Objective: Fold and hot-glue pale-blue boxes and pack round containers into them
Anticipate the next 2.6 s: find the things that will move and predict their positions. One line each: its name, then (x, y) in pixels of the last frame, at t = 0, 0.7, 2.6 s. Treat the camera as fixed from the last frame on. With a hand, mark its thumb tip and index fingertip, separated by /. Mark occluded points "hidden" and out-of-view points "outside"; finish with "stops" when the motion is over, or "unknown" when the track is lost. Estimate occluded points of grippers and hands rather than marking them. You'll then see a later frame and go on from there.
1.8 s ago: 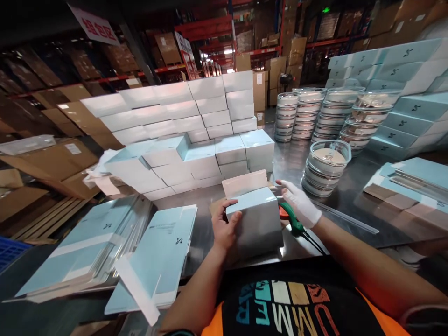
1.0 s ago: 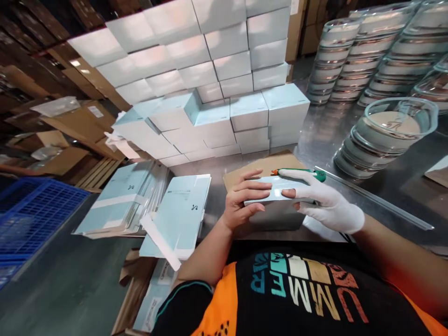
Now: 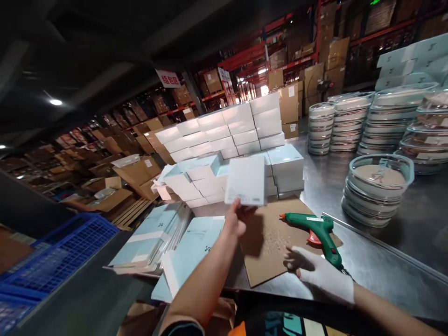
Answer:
pale-blue box: (246, 181) (227, 165) (227, 165)
pale-blue box: (193, 250) (193, 250) (292, 249)
left hand: (239, 191)/(243, 192) (202, 225)/(189, 221) (275, 247)/(263, 223)
right hand: (292, 269)/(282, 249) (291, 257)/(284, 254) (306, 242)/(294, 213)

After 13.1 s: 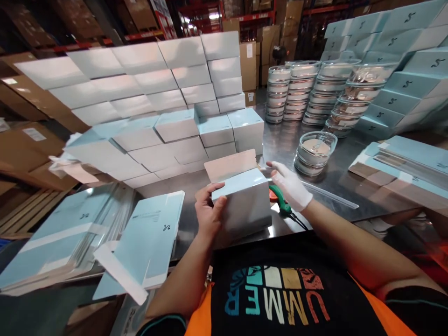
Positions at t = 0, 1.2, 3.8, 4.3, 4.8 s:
pale-blue box: (240, 201) (241, 203) hidden (214, 114) (214, 114)
pale-blue box: (148, 243) (148, 243) (249, 223) (225, 205) (205, 190)
left hand: (224, 194)/(221, 186) (223, 222)/(200, 181) unknown
right hand: (267, 170)/(264, 167) (251, 220)/(247, 202) (265, 242)/(266, 228) unknown

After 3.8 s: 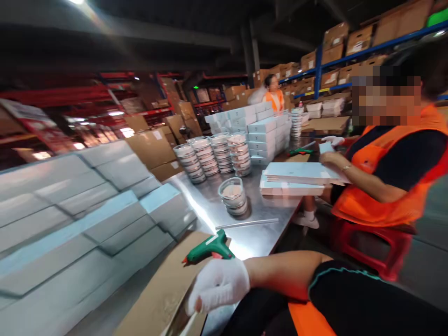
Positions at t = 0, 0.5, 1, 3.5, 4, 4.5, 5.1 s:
pale-blue box: (181, 317) (142, 321) (103, 324) (149, 300) (154, 300) (168, 300) (175, 298)
green hot-glue gun: (211, 248) (211, 248) (211, 248) (208, 219) (201, 219) (201, 246) (201, 246)

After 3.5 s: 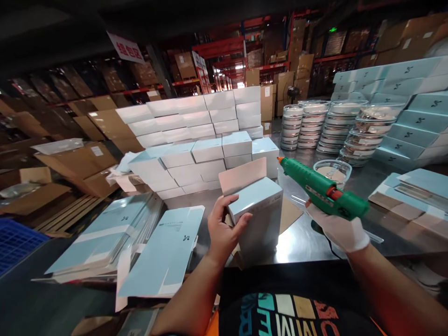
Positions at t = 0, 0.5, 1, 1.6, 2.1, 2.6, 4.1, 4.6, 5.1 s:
pale-blue box: (255, 215) (255, 216) (265, 225) (269, 226) (270, 222) (258, 139) hidden (259, 217) (255, 230)
green hot-glue gun: (321, 192) (301, 187) (292, 209) stops
bunch of round clear containers: (332, 175) (332, 175) (332, 175) (332, 175) (332, 175) (330, 179) (308, 229) hidden hidden
left hand: (249, 210)/(238, 199) (244, 208)/(233, 197) (248, 207)/(242, 196) (258, 219)/(260, 208) (265, 238)/(274, 212) (265, 176)/(268, 174) unknown
right hand: (301, 201)/(303, 197) (291, 191)/(288, 200) (285, 185)/(277, 183) (286, 218)/(278, 207) (277, 235)/(269, 196) (327, 186)/(329, 185) (310, 209)/(304, 203) (267, 240)/(270, 212) (288, 208)/(286, 196)

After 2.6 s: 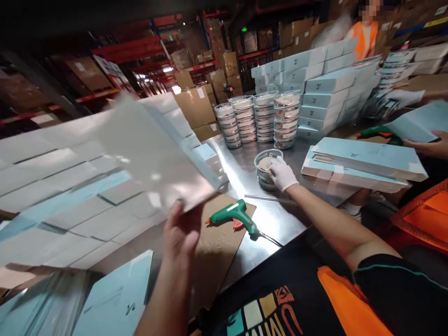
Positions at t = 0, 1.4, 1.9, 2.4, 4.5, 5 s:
pale-blue box: (160, 157) hidden (200, 241) (207, 253) (200, 250) (203, 251)
green hot-glue gun: (232, 215) (232, 215) (232, 215) (232, 215) (243, 202) (246, 233)
bunch of round clear containers: (267, 165) (236, 249) hidden hidden hidden hidden
right hand: (267, 173)/(268, 172) (226, 226)/(225, 217) (213, 264)/(214, 227) (231, 214)/(229, 202) (239, 211)/(239, 219) (221, 210)/(220, 204)

